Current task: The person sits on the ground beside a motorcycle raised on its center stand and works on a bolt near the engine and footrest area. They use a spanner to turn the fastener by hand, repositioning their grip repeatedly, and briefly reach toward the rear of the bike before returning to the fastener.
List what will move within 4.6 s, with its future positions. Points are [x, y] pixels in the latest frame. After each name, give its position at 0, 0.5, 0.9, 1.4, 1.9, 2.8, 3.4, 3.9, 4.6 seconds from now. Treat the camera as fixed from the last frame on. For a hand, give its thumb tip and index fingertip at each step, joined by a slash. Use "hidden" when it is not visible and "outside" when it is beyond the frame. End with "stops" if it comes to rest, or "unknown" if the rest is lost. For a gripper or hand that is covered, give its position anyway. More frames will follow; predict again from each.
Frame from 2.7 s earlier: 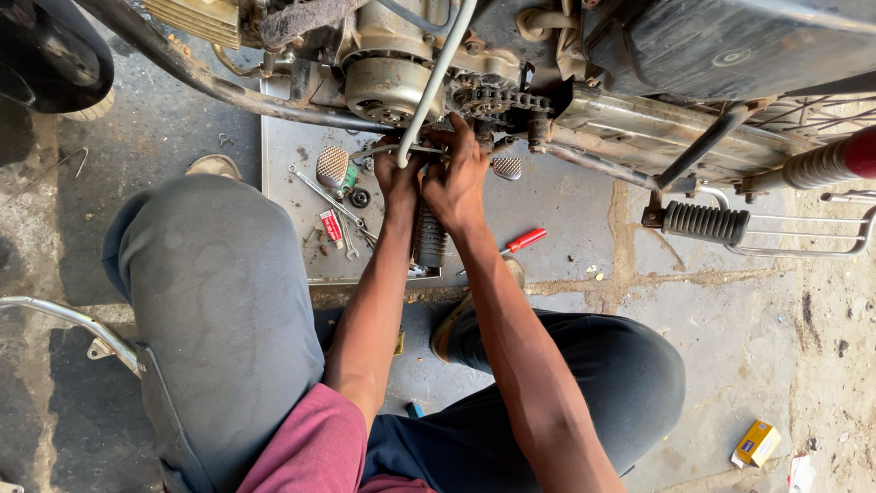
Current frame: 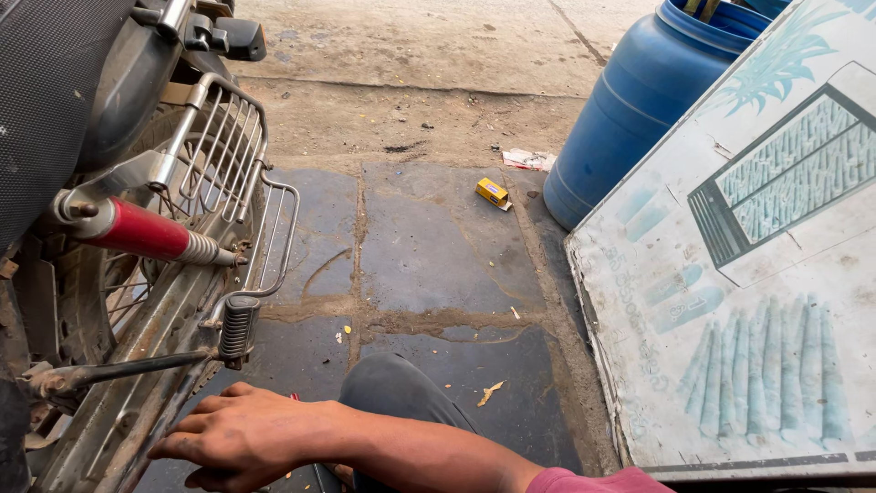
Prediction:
right hand: [200, 485]/[153, 452] outside/[139, 478] outside/[148, 478] outside outside outside outside outside outside

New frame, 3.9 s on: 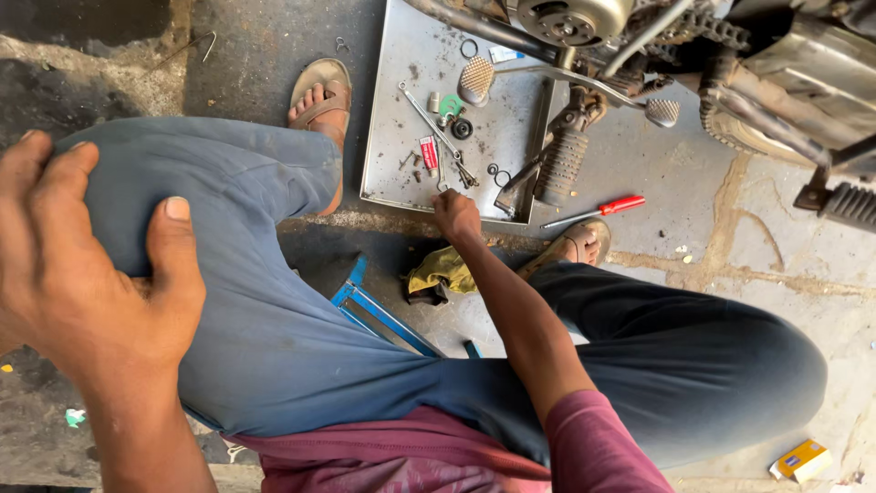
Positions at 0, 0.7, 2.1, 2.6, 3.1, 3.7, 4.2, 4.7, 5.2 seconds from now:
short steel spanner: [441, 173] hidden [602, 78] [592, 84] [601, 81] [616, 76] [615, 68] [604, 67] [604, 65]
left hand: [160, 238]/[93, 193] [274, 162]/[221, 124] [547, 112]/[539, 69] [547, 115]/[545, 72] [552, 114]/[556, 82] [552, 113]/[559, 68] [557, 110]/[558, 80] [552, 110]/[560, 67] [552, 111]/[562, 69]
right hand: [432, 197]/[440, 194] [433, 192]/[439, 179] [640, 86]/[642, 87] [615, 99]/[619, 95] [618, 99]/[621, 80] [658, 76]/[668, 51] [651, 77]/[650, 66] [638, 99]/[629, 71] [636, 77]/[630, 55]

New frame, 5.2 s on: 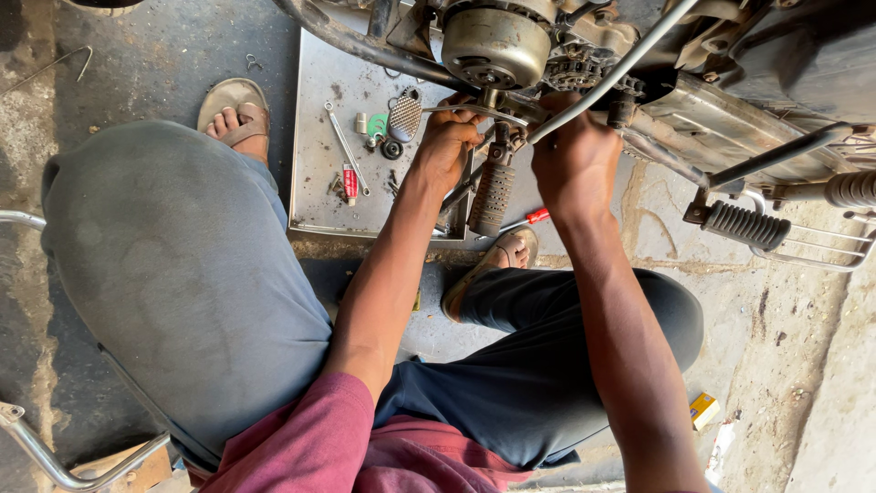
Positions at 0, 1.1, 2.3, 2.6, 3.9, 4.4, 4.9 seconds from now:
right hand: [551, 116]/[545, 97] [542, 107]/[558, 93] [538, 94]/[559, 76] [537, 94]/[560, 62] [536, 137]/[530, 133] [529, 137]/[523, 134] [545, 107]/[556, 91]

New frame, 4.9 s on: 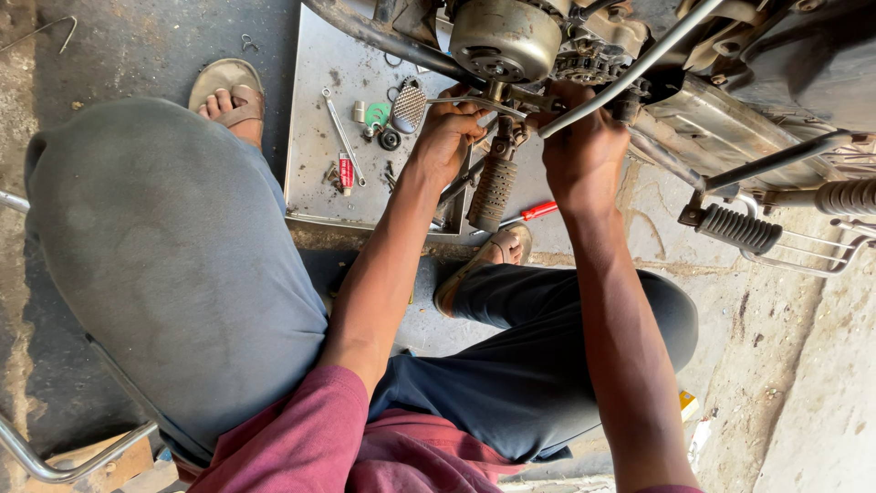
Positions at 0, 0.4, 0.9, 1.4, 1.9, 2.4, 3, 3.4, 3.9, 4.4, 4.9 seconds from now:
right hand: [549, 102]/[560, 87] [556, 89]/[569, 64] [577, 108]/[580, 97] [556, 120]/[560, 109] [543, 130]/[545, 121] [534, 131]/[537, 125] [508, 124]/[527, 106] [521, 126]/[535, 104] [531, 123]/[539, 109] [533, 117]/[538, 100] [529, 120]/[537, 102]

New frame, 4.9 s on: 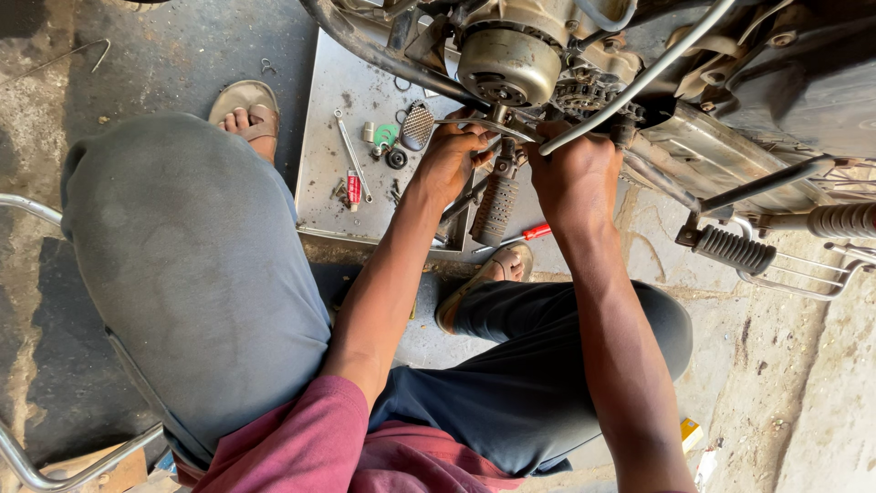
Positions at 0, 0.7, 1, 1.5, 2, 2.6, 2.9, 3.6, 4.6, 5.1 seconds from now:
short steel spanner: [524, 119] [525, 122] [530, 114] [555, 110] [542, 128] [530, 126] [520, 132] [549, 110] [537, 128] [522, 128]
right hand: [530, 143]/[538, 126] [535, 138]/[542, 123] [556, 111]/[570, 102] [609, 102]/[621, 81] [579, 130]/[578, 124] [564, 144]/[552, 132] [521, 160]/[530, 149] [597, 96]/[601, 80] [558, 148]/[553, 136] [535, 153]/[534, 157]

